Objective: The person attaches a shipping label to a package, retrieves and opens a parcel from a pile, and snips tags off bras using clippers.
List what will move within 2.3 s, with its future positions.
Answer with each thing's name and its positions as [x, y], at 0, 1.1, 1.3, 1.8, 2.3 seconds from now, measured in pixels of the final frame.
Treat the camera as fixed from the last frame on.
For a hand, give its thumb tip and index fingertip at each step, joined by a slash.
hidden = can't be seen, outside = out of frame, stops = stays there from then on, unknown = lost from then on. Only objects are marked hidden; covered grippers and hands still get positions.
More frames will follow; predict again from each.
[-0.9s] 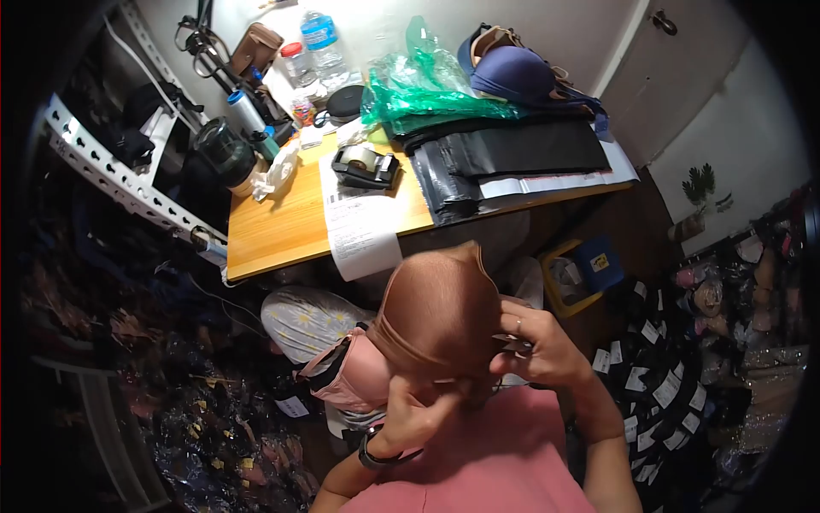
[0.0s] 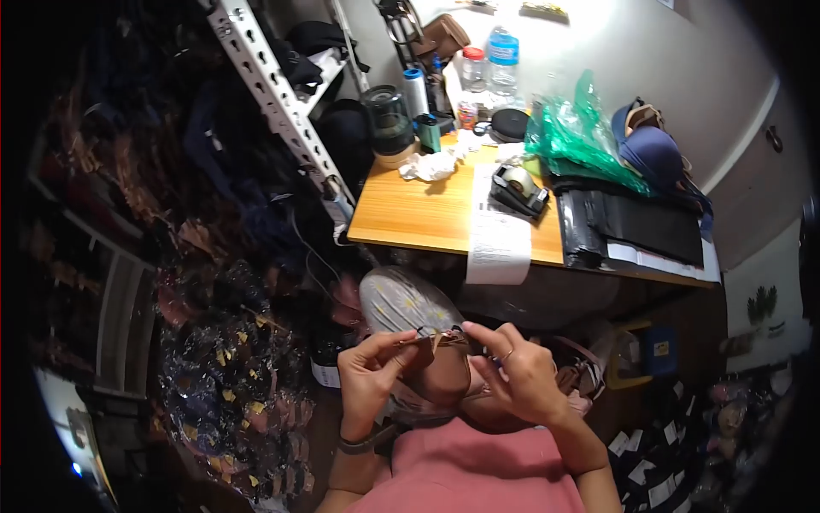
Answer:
brown bra: [438, 369] [460, 387] [478, 391] [476, 379] [499, 366]
small thread clippers: [493, 364] [551, 393] [569, 399] [577, 378] [587, 355]
left hand: [411, 349]/[411, 333] [514, 388]/[504, 389] [526, 367]/[518, 378] [493, 340]/[481, 346] [541, 381]/[543, 365]
right hand: [475, 363]/[473, 326] [534, 392]/[534, 394] [565, 425]/[573, 427] [563, 391]/[554, 389] [580, 348]/[580, 345]

